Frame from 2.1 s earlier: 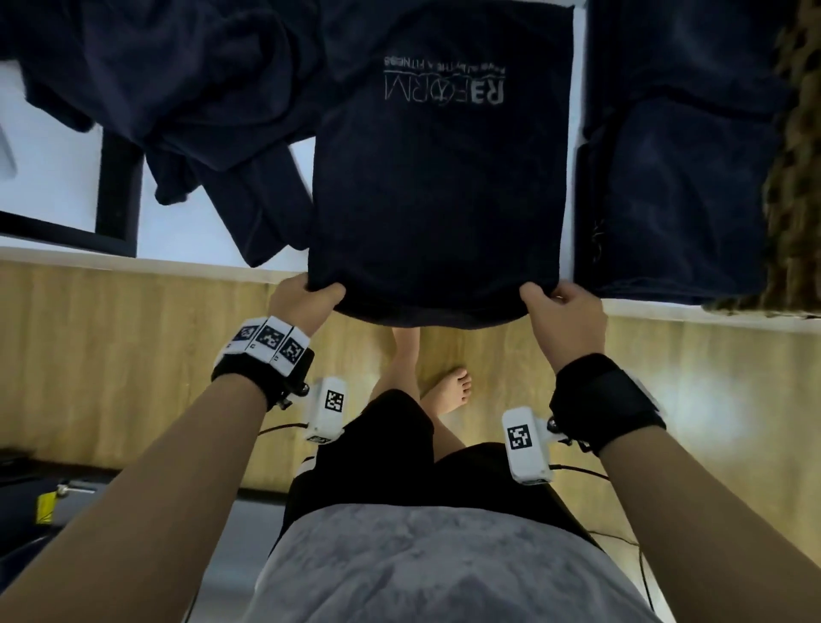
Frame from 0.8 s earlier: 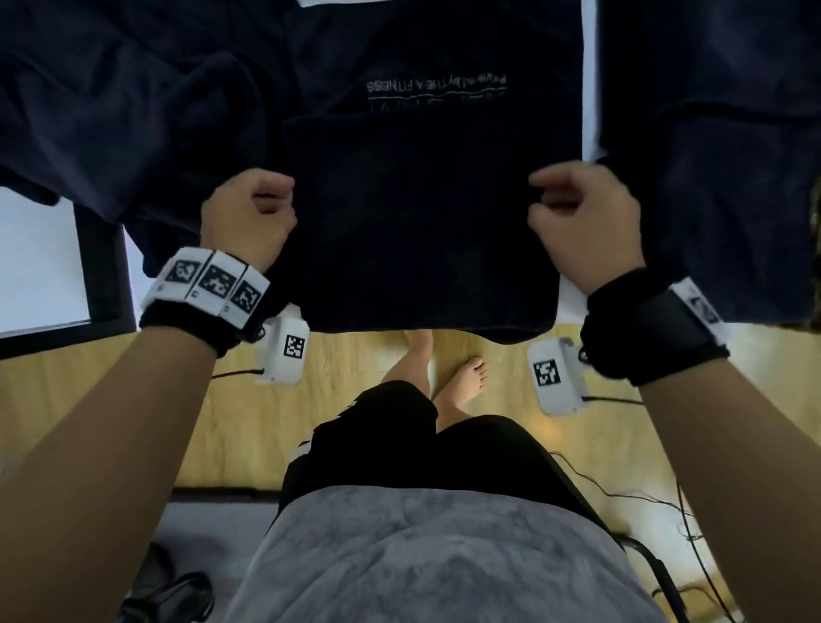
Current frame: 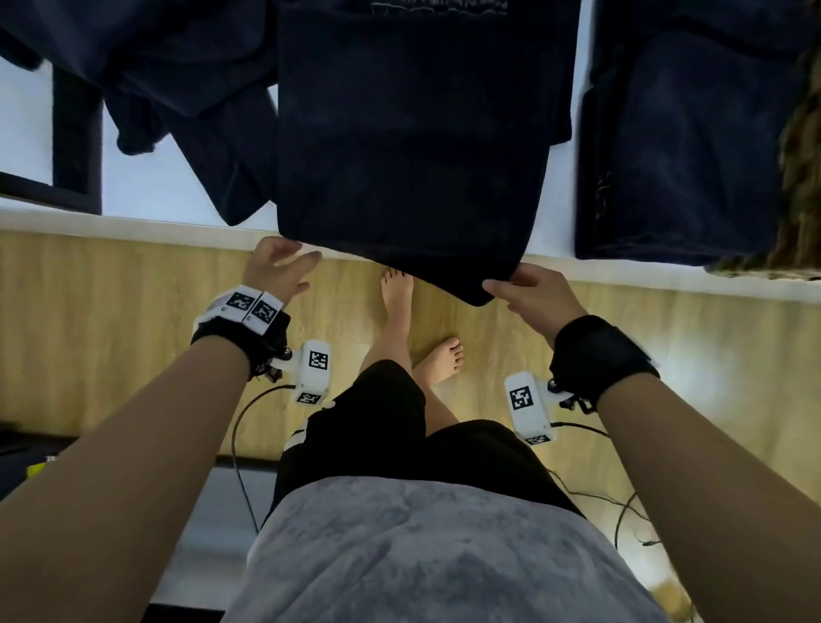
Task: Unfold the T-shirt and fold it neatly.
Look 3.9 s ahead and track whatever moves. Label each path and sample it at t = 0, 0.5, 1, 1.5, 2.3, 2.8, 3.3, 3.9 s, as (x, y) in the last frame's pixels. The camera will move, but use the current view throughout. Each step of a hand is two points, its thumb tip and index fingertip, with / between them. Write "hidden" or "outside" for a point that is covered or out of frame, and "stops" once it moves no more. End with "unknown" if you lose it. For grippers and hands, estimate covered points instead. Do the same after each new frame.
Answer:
navy cloth with white logo: (417, 135) (416, 141) (428, 78) (433, 71) (429, 106) (432, 93) outside outside
left hand: (318, 253)/(302, 248) (307, 245)/(297, 255) (242, 158)/(260, 142) outside outside outside outside unknown
right hand: (483, 282)/(486, 272) (494, 275)/(519, 276) (613, 160)/(608, 136) outside outside outside outside unknown

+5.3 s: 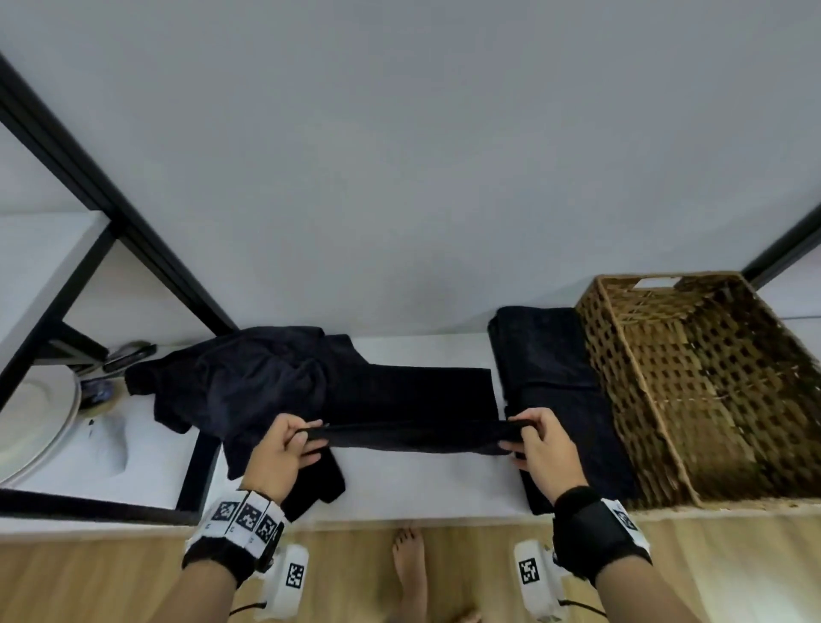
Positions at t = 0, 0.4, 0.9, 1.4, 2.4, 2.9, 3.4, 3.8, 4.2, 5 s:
navy cloth with white logo: (413, 411) (414, 447) (414, 422) (413, 413) (420, 415) (411, 424) (409, 436) (410, 452) (413, 444) (543, 336)
left hand: (298, 434)/(306, 435) (308, 501)/(315, 504) (328, 410)/(331, 411) (338, 369)/(340, 370) (357, 405)/(341, 387) (368, 409)/(365, 403) (432, 450)/(432, 440) (379, 443)/(361, 440) (395, 439)/(388, 438) (524, 337)/(518, 315)
right hand: (526, 429)/(513, 421) (515, 489)/(506, 486) (504, 416)/(496, 411) (494, 377)/(489, 374) (462, 424)/(471, 391) (438, 455)/(445, 419) (420, 421)/(419, 436) (443, 445)/(458, 445) (421, 441)/(432, 441) (585, 326)/(589, 307)

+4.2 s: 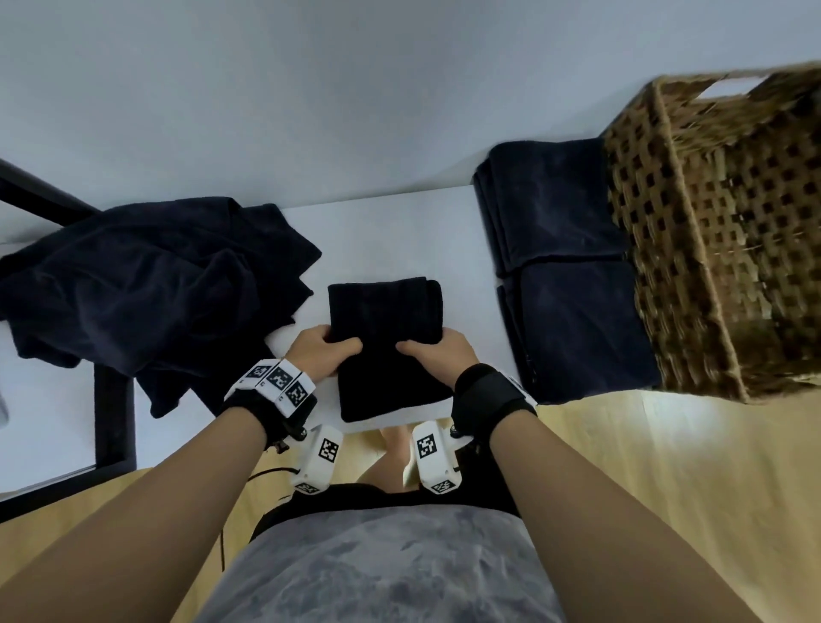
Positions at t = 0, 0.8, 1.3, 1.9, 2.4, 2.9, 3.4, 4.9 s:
navy cloth with white logo: (387, 344) (562, 186) stops
navy cloth with white logo: (154, 283) (154, 283) (154, 283) (173, 280) (178, 222) (322, 157) (379, 288) (363, 425)
left hand: (363, 345)/(354, 342) (536, 190)/(526, 154) (431, 214)/(434, 201) (188, 337)/(170, 316) outside unknown
right hand: (397, 343)/(410, 339) (634, 167)/(642, 134) (523, 206)/(511, 185) (255, 287)/(243, 288) (208, 212)/(214, 192) (464, 138)/(441, 157) (525, 300)/(508, 292) (468, 444)/(453, 448)

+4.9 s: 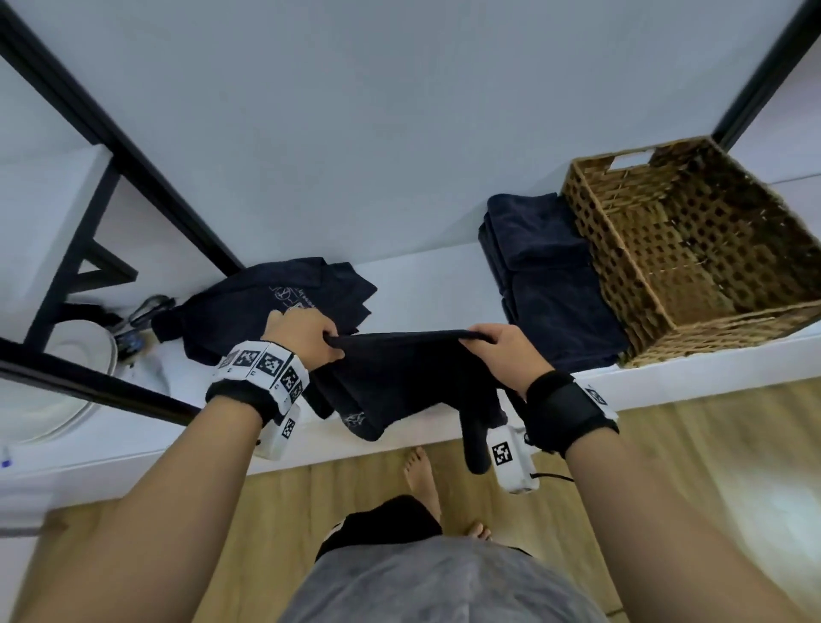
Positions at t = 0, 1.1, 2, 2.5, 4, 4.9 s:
navy cloth with white logo: (404, 375) (426, 311) (419, 317) (409, 324) (409, 313) (416, 341)
left hand: (341, 345)/(331, 350) (376, 341)/(364, 346) (378, 359)/(367, 362) (379, 367)/(383, 331) (367, 317)/(367, 307) (369, 416)/(362, 427)
right hand: (463, 337)/(456, 343) (485, 348)/(482, 354) (496, 361)/(500, 361) (464, 357)/(461, 337) (455, 347)/(461, 328) (497, 395)/(501, 404)

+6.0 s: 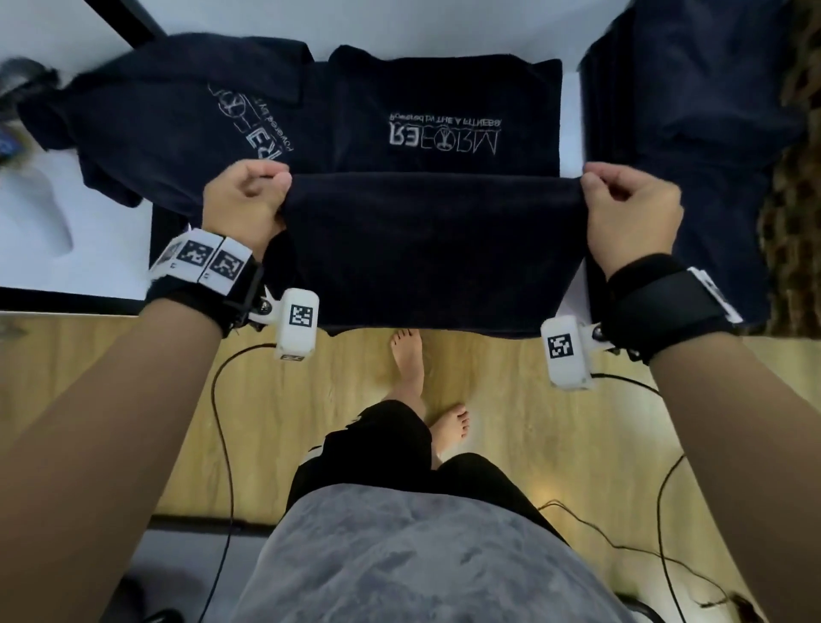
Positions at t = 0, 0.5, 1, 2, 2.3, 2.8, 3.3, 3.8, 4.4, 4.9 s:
navy cloth with white logo: (434, 199) (434, 188) (432, 197) (428, 228) (431, 231) (433, 177) (435, 138) (437, 160) (432, 150) (433, 116)
left hand: (289, 177)/(291, 172) (317, 174)/(319, 153) (307, 286)/(312, 290) (334, 344)/(331, 346) (308, 340)/(305, 344) (288, 234)/(283, 189) (305, 37)/(294, 62) (351, 68)/(343, 68) (339, 64)/(332, 57) (304, 30)/(294, 21)
right hand: (590, 171)/(583, 162) (553, 176)/(554, 146) (528, 345)/(542, 350) (507, 361)/(513, 367) (546, 348)/(554, 343) (590, 237)/(589, 198) (588, 21)/(576, 31) (549, 72)/(548, 80) (526, 66)/(530, 70) (599, 16)/(606, 16)

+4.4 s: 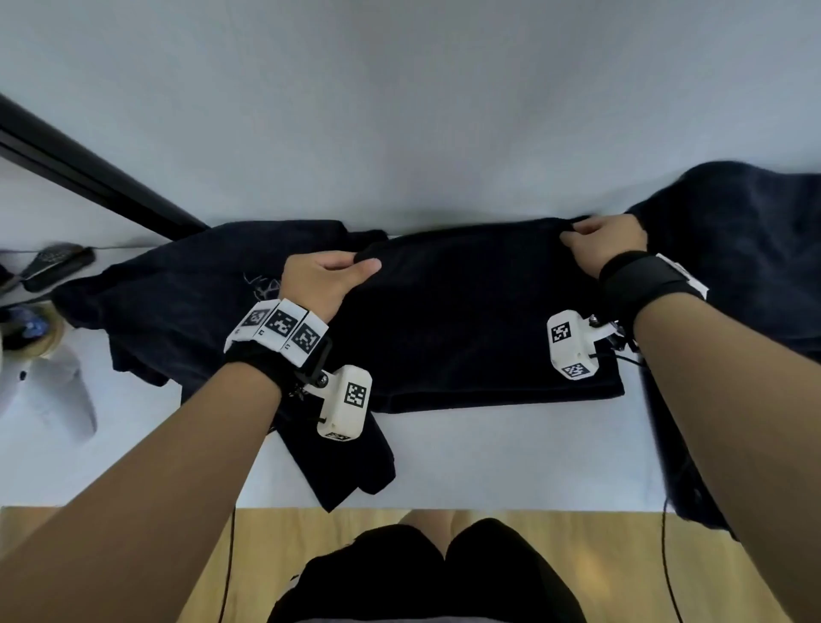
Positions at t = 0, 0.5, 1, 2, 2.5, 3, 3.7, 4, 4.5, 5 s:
navy cloth with white logo: (472, 315) (484, 318) (578, 423) (535, 524) (531, 396) (500, 421) (498, 374) stops
left hand: (379, 261)/(373, 257) (351, 265)/(341, 256) outside (118, 362)/(124, 356) (277, 408)/(288, 419) (328, 461)/(346, 467) (452, 355)/(452, 291) (452, 335)/(439, 274) (455, 341)/(464, 267) (389, 308)/(391, 263)
right hand: (566, 233)/(568, 232) (667, 238)/(669, 227) outside outside (799, 430)/outside (647, 497)/(644, 495) (493, 354)/(507, 311) (588, 349)/(621, 306) (530, 328)/(549, 279) (546, 375)/(547, 341)

